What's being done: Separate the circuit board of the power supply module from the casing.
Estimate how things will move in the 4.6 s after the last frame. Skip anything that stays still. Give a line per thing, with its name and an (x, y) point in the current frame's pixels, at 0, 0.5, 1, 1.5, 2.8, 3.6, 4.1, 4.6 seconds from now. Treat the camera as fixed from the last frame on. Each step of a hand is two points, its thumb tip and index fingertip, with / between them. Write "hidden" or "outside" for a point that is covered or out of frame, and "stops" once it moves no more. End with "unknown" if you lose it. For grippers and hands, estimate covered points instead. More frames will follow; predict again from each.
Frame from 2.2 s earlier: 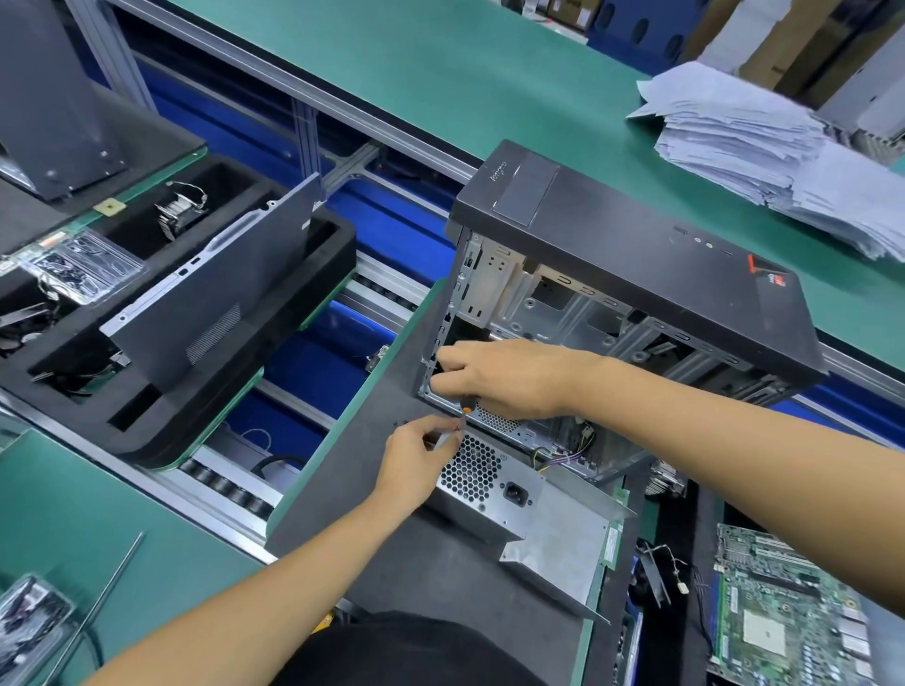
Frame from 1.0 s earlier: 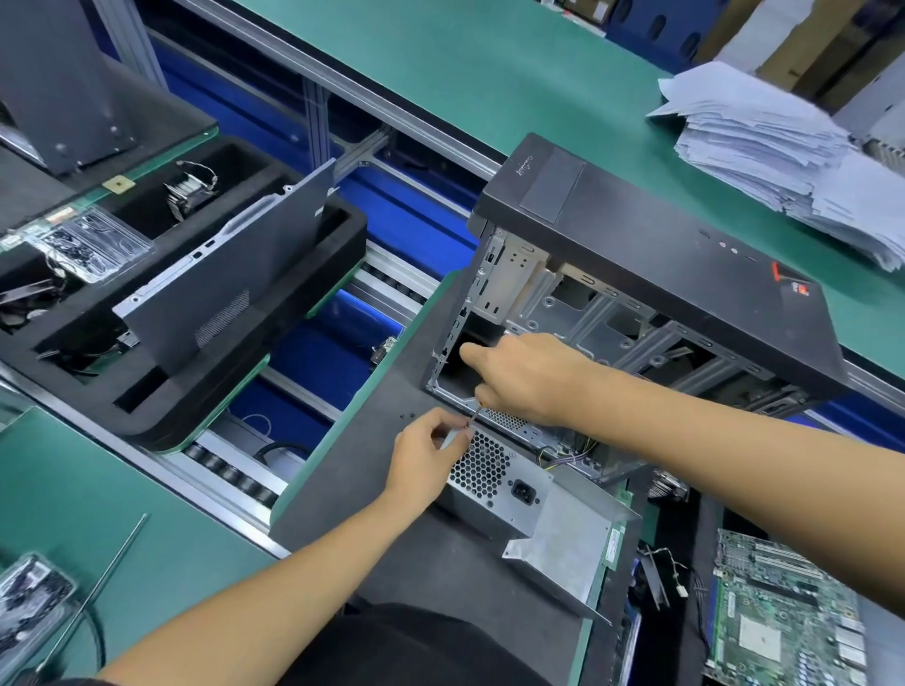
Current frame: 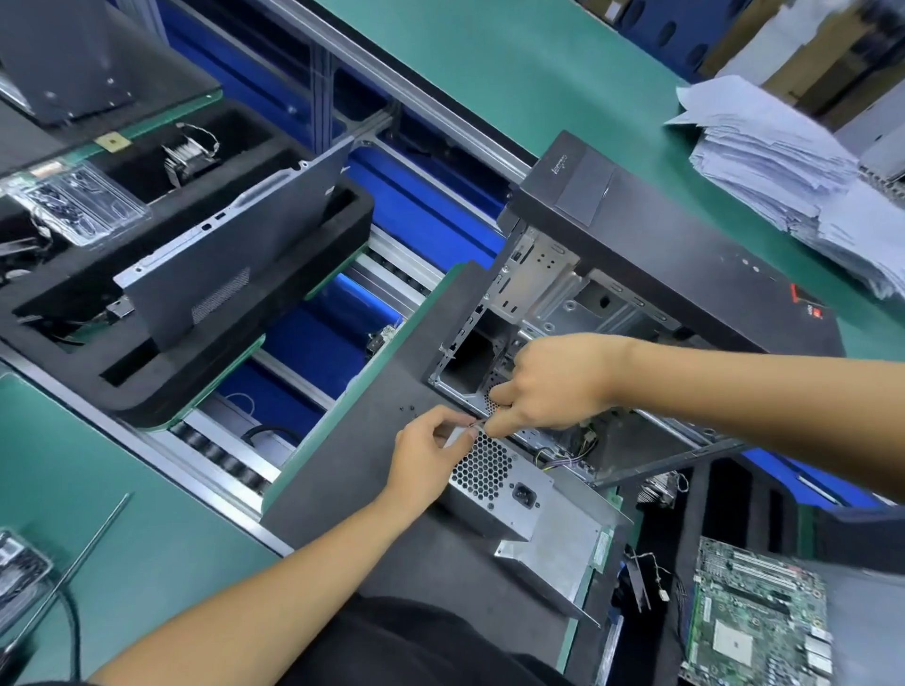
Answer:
orange and black screwdriver: (488, 416) (495, 397) (501, 401) (507, 405) (506, 413) hidden hidden hidden
left hand: (471, 434)/(474, 428) (475, 432)/(472, 423) (479, 434)/(470, 419) (482, 436)/(470, 421) (483, 436)/(468, 425) (493, 434)/(458, 440) (492, 435)/(459, 442) (492, 436)/(451, 437)
right hand: (523, 394)/(481, 419) (515, 379)/(521, 373) (502, 411)/(489, 418) (528, 399)/(528, 400) (517, 406)/(497, 388) (509, 400)/(507, 391) (504, 407)/(488, 400) (504, 405)/(497, 398)

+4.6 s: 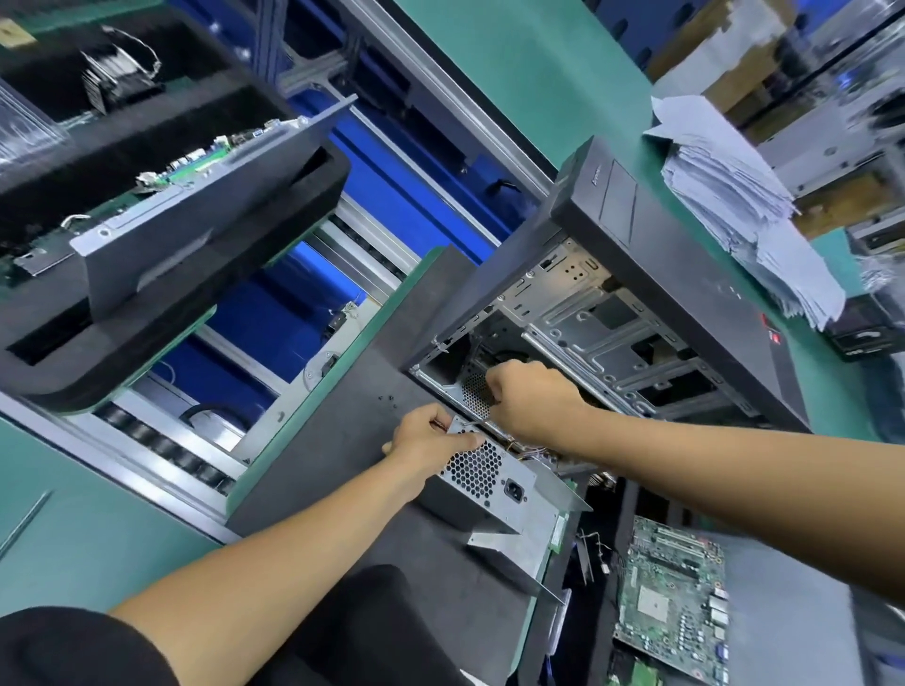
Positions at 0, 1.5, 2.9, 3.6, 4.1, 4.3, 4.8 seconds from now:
left hand: (482, 433)/(441, 433) (489, 442)/(442, 439) (504, 457)/(511, 460) (498, 460)/(508, 453) (489, 434)/(483, 446) (477, 432)/(489, 436) (493, 435)/(500, 438)
right hand: (507, 407)/(506, 402) (510, 406)/(507, 405) (567, 442)/(579, 440) (561, 421)/(552, 423) (547, 429)/(546, 420) (551, 439)/(553, 426) (546, 451)/(539, 460)

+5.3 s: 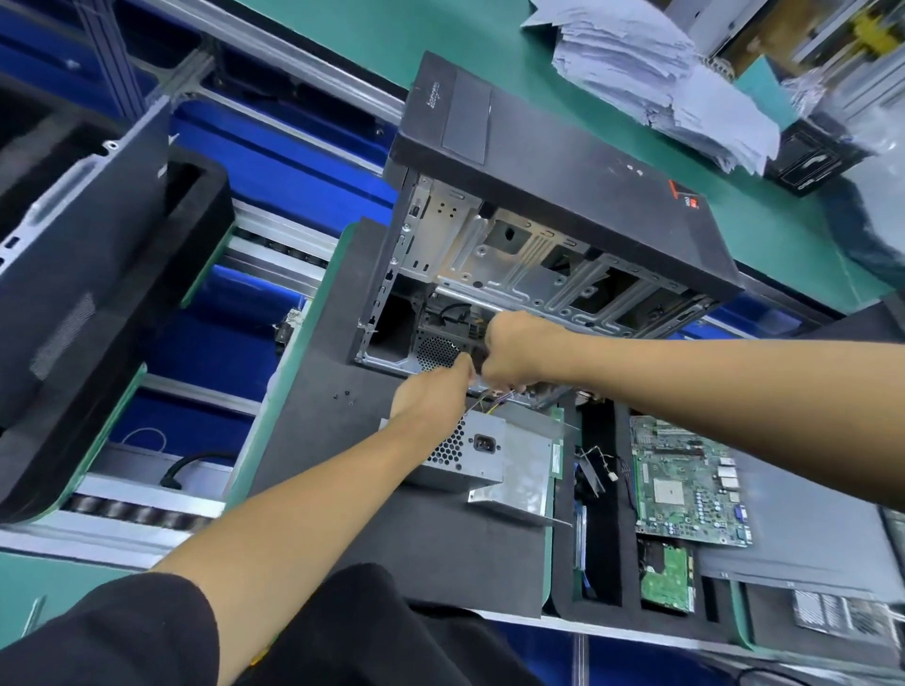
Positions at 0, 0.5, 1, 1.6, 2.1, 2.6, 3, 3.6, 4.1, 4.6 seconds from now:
orange and black screwdriver: (491, 393) hidden hidden hidden hidden (554, 530) (528, 517) (561, 508) (599, 517) (670, 516)
power supply base with circuit board: (460, 450) (455, 451) (458, 447) (457, 456) (463, 475) (554, 544) (553, 508) (543, 516) (535, 517) (509, 525)
grey metal power supply cover: (526, 468) (526, 468) (526, 468) (526, 468) (526, 468) (526, 468) (535, 467) (555, 468) (567, 503) (583, 522)
left hand: (435, 397)/(458, 382) (443, 398)/(457, 386) (441, 393)/(458, 372) (446, 392)/(456, 372) (481, 411)/(463, 403) (471, 513)/(461, 492) (447, 530)/(448, 513) (432, 531)/(434, 523) (433, 528)/(426, 493) (433, 530)/(423, 507)
right hand: (493, 367)/(504, 369) (497, 369)/(479, 374) (501, 384)/(487, 385) (497, 387)/(480, 386) (518, 411)/(525, 408) (558, 546)/(570, 541) (550, 528)/(552, 512) (567, 514)/(584, 511) (601, 524)/(614, 518) (627, 530)/(664, 533)

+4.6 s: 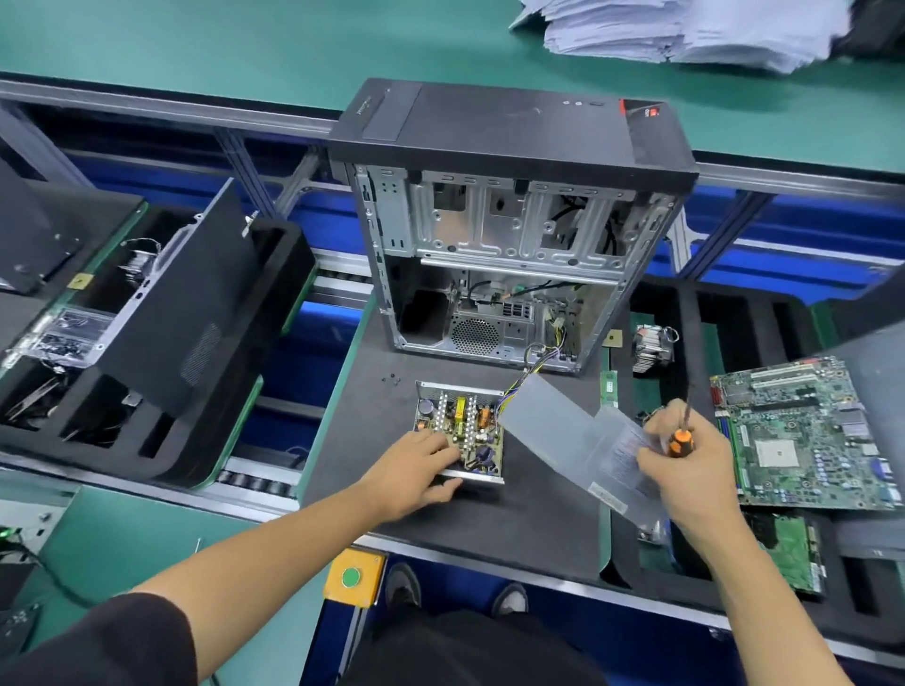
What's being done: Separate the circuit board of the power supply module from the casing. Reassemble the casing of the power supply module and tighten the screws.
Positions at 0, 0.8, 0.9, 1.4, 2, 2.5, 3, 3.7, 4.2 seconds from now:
orange and black screwdriver: (682, 437) (535, 370) (535, 366) (532, 345) (513, 346) stops
power supply base with circuit board: (461, 431) (473, 471) stops
grey metal power supply cover: (587, 453) (423, 456) (422, 461) (429, 452) (435, 418) (449, 463) (448, 450) (461, 417) (463, 414)
left hand: (458, 478)/(452, 461) (389, 434)/(395, 418) (385, 429)/(388, 412) (396, 412)/(412, 440) (428, 364)/(430, 371) (490, 447)/(507, 421) (470, 520)/(474, 409) (439, 466)/(510, 398) (443, 462)/(512, 398)
right hand: (644, 461)/(666, 450) (510, 380)/(515, 387) (510, 373)/(519, 377) (512, 365)/(520, 357) (494, 366)/(500, 368) (496, 352)/(498, 355) stops

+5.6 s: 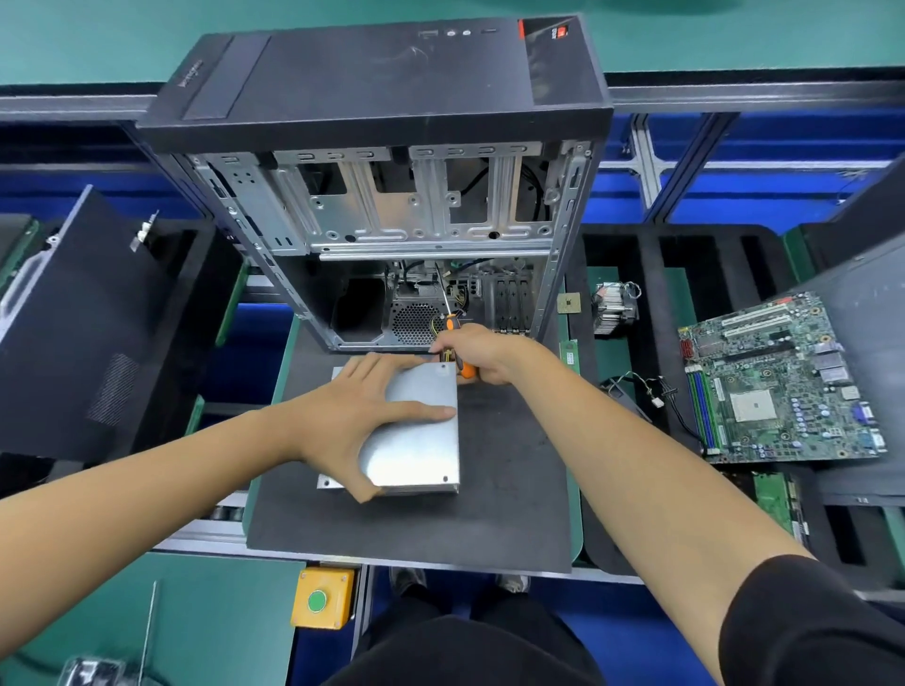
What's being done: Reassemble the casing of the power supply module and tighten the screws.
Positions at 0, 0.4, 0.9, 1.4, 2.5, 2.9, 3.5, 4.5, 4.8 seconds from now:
orange and black screwdriver: (451, 324) (449, 327) (443, 328) (451, 328) (495, 398) (484, 405) stops
left hand: (381, 487)/(451, 405) (365, 488)/(440, 407) (370, 490)/(439, 409) (366, 491)/(431, 405) (379, 492)/(444, 415) (382, 500)/(445, 422) (378, 501)/(441, 428) (389, 498)/(443, 418) (390, 497)/(444, 419)
right hand: (431, 350)/(439, 350) (433, 353)/(435, 356) (427, 355)/(431, 358) (433, 354)/(440, 353) (490, 408)/(507, 393) (432, 417)/(450, 413) (449, 412)/(431, 400) (441, 410)/(433, 391) (439, 414)/(433, 390)

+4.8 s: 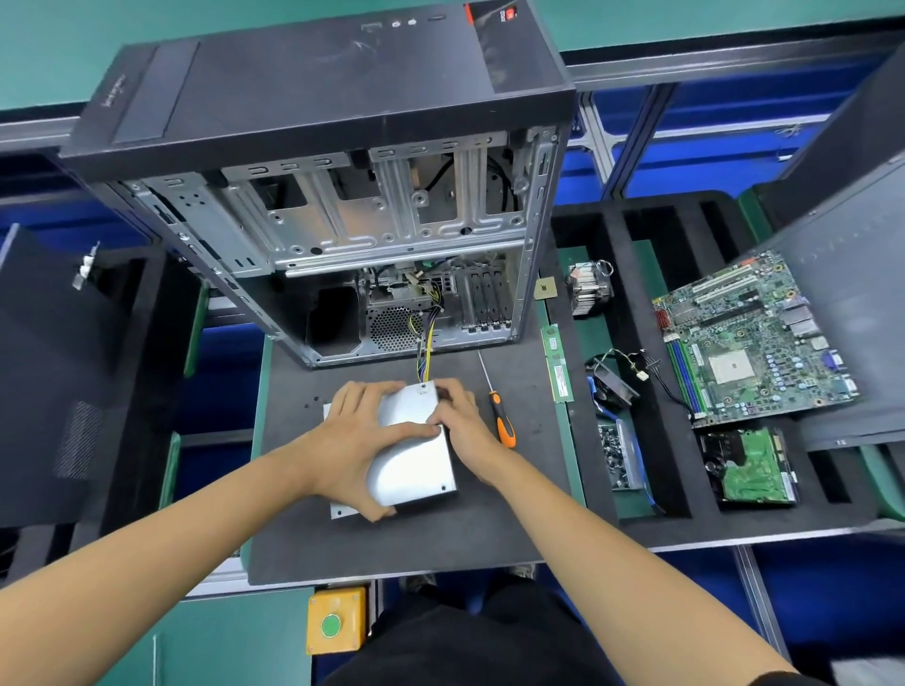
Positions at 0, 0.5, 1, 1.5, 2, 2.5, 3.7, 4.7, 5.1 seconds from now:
grey metal power supply cover: (396, 447) (397, 448) (395, 449) (388, 449) (391, 449) (386, 439) (378, 430) (381, 434) (383, 436)
left hand: (394, 511)/(438, 423) (394, 511)/(440, 419) (391, 511)/(440, 418) (345, 447)/(307, 420) (349, 444)/(349, 437) (336, 434)/(343, 435) (328, 432)/(326, 420) (329, 437)/(332, 428) (338, 435)/(338, 439)
right hand: (432, 419)/(422, 395) (436, 415)/(427, 391) (434, 413)/(429, 387) (425, 428)/(436, 408) (418, 433)/(426, 417) (425, 420)/(427, 408) (421, 407)/(425, 401) (423, 416)/(426, 395) (414, 413)/(415, 407)

